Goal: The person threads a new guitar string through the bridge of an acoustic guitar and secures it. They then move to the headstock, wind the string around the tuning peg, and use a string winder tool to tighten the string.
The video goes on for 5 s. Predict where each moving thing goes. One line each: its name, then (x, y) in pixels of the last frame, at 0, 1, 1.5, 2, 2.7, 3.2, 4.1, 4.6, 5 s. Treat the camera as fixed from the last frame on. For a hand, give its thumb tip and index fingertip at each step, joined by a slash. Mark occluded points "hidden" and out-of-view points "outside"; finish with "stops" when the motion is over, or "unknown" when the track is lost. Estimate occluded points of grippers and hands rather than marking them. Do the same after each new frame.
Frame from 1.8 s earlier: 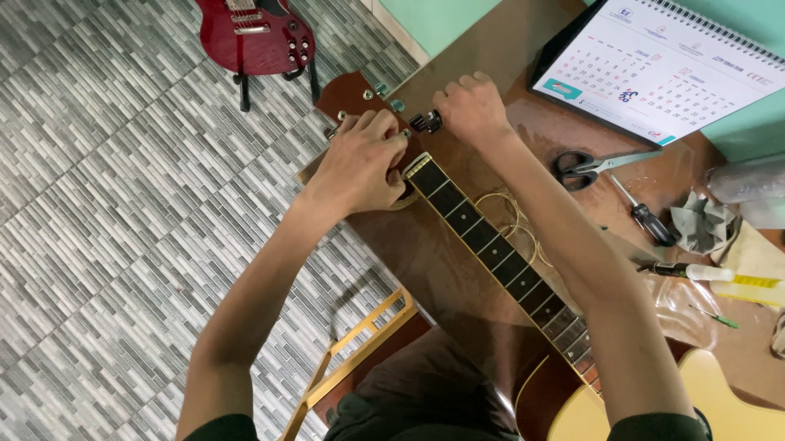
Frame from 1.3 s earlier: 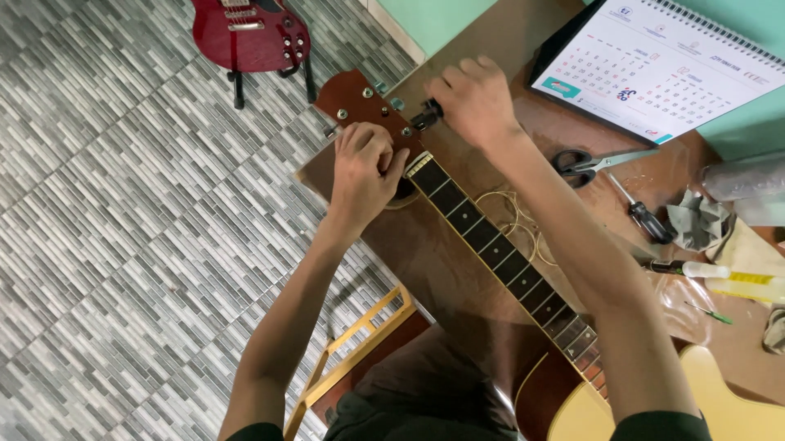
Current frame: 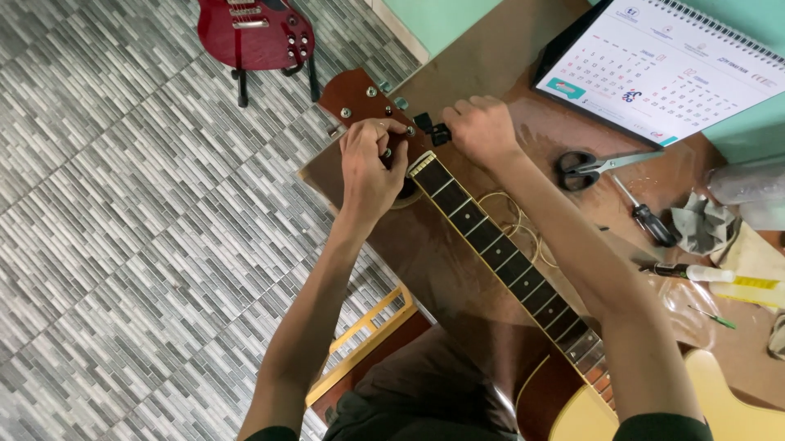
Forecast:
black string winder: (435, 129) (432, 127) (431, 126) (428, 126) (434, 136) (444, 96) (445, 122) (441, 117) (438, 117)
left hand: (402, 142)/(384, 156) (400, 119)/(381, 129) (409, 117)/(377, 121) (412, 117)/(384, 128) (413, 132)/(407, 123) (403, 141)/(401, 136) stops
right hand: (453, 113)/(458, 128) (459, 112)/(456, 125) (457, 114)/(456, 125) (446, 121)/(449, 123) (453, 124)/(457, 135) (465, 91)/(470, 93) (470, 102)/(465, 111) (447, 94)/(451, 97) (442, 92)/(450, 99)

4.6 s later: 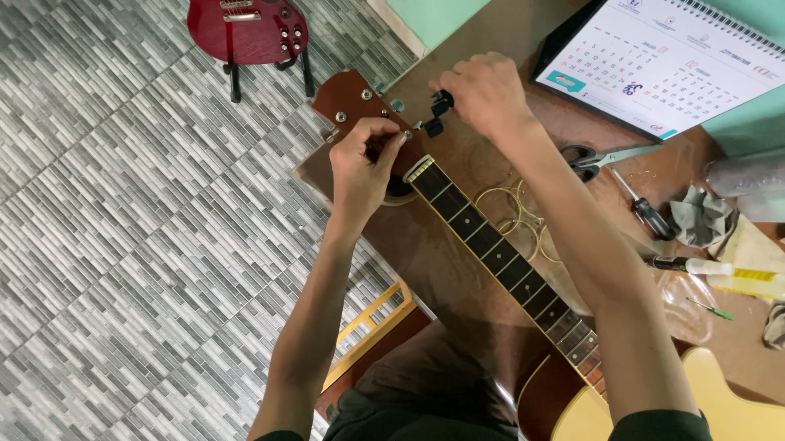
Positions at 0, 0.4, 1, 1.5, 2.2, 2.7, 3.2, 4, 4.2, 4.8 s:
black string winder: (438, 110) (435, 110) (430, 123) (424, 110) (428, 128) (429, 129) (427, 129) (427, 111) (430, 130) (428, 126)
right hand: (444, 87)/(448, 90) (439, 84)/(447, 92) (443, 105)/(437, 106) (423, 68)/(441, 90) (441, 108)/(448, 118) (451, 107)/(449, 121) (443, 114)/(444, 123) (444, 80)/(444, 94) (448, 118)/(450, 127) (443, 110)/(442, 121)

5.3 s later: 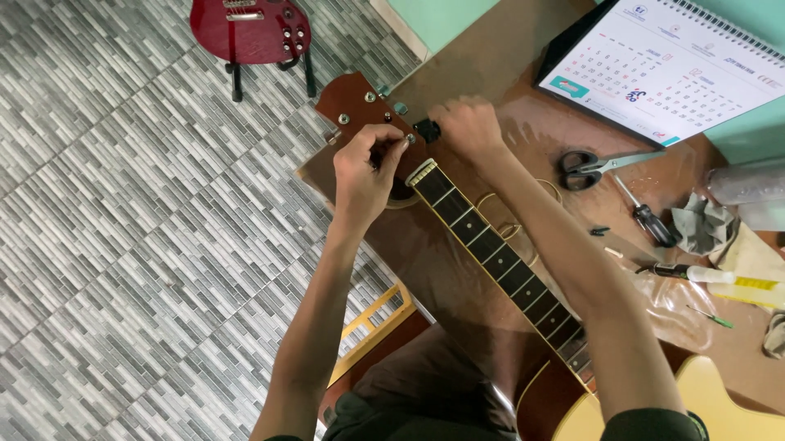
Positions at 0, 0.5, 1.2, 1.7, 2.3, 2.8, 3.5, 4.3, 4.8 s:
black string winder: (428, 129) (432, 132) (421, 109) (421, 108) (433, 117) (432, 120) (434, 136) (424, 108) (424, 108)
left hand: (403, 143)/(402, 137) (385, 135)/(402, 128) (389, 148)/(398, 124) (391, 155)/(398, 127) (403, 153)/(397, 121) (418, 148)/(398, 114) (415, 152)/(395, 108) (416, 158)/(391, 103) (416, 157)/(390, 102)
right hand: (444, 113)/(443, 123) (449, 120)/(450, 130) (439, 72)/(437, 87) (435, 71)/(425, 78) (434, 77)/(444, 98) (427, 79)/(452, 104) (445, 118)/(449, 132) (437, 70)/(441, 85) (439, 71)/(439, 86)

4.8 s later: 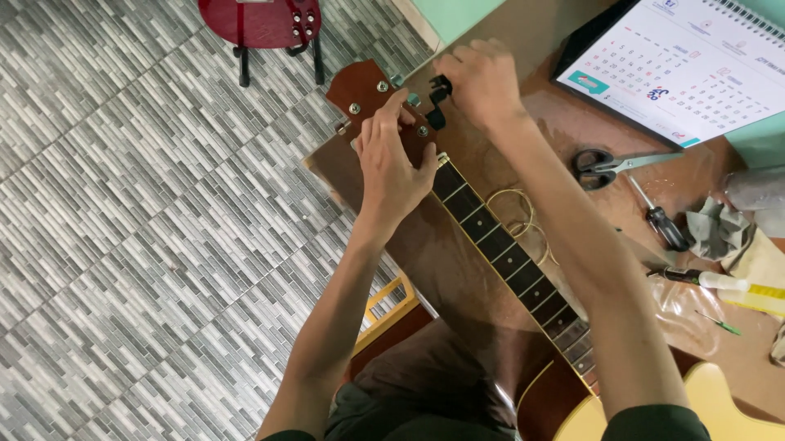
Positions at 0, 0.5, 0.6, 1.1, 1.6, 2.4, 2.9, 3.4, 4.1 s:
black string winder: (438, 100) (439, 100) (447, 108) (448, 104) (443, 126) (442, 106) (448, 118) (449, 115) (444, 127)
left hand: (429, 150)/(405, 93) (430, 147)/(409, 96) (428, 148)/(407, 96) (431, 150)/(408, 94) (429, 150)/(408, 91) (432, 142)/(423, 127) stops
right hand: (455, 62)/(455, 78) (466, 65)/(447, 75) (452, 70)/(464, 89) (464, 81)/(466, 91) (456, 130)/(458, 129) (471, 83)/(465, 94) (447, 88)/(470, 106) (465, 86)/(468, 99) (462, 123)/(461, 127)

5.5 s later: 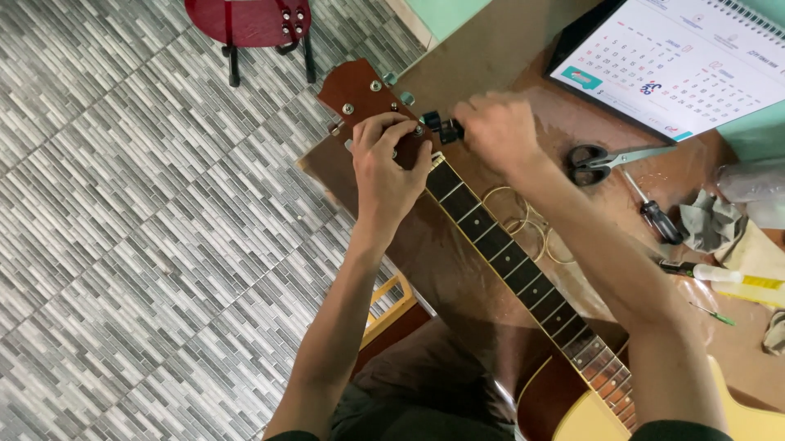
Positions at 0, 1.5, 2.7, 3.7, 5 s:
black string winder: (444, 127) (440, 108) (444, 131) (446, 118) (431, 102)
left hand: (428, 145)/(416, 125) (428, 142)/(415, 130) (430, 145)/(415, 123) (408, 141)/(414, 123) (422, 143)/(407, 106)
right hand: (467, 113)/(470, 128) (427, 76)/(454, 88) (480, 121)/(472, 136) (454, 87)/(461, 106) (444, 63)/(443, 73)

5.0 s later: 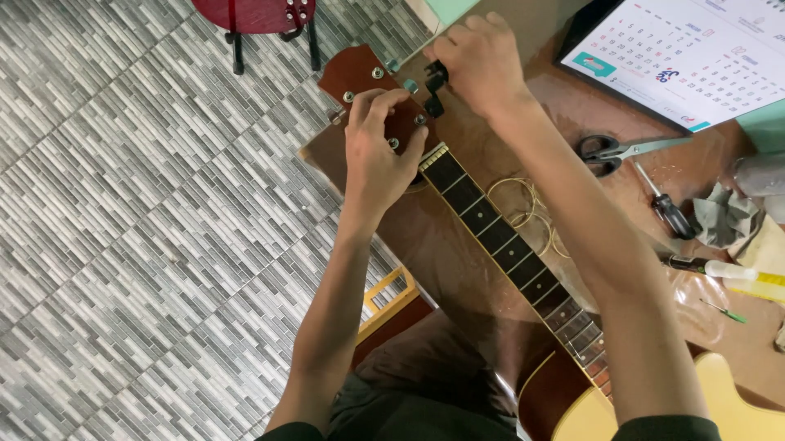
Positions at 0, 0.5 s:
black string winder: (434, 87) (485, 168)
left hand: (423, 130)/(408, 91) (430, 141)/(436, 133)
right hand: (448, 46)/(447, 57) (462, 186)/(473, 167)

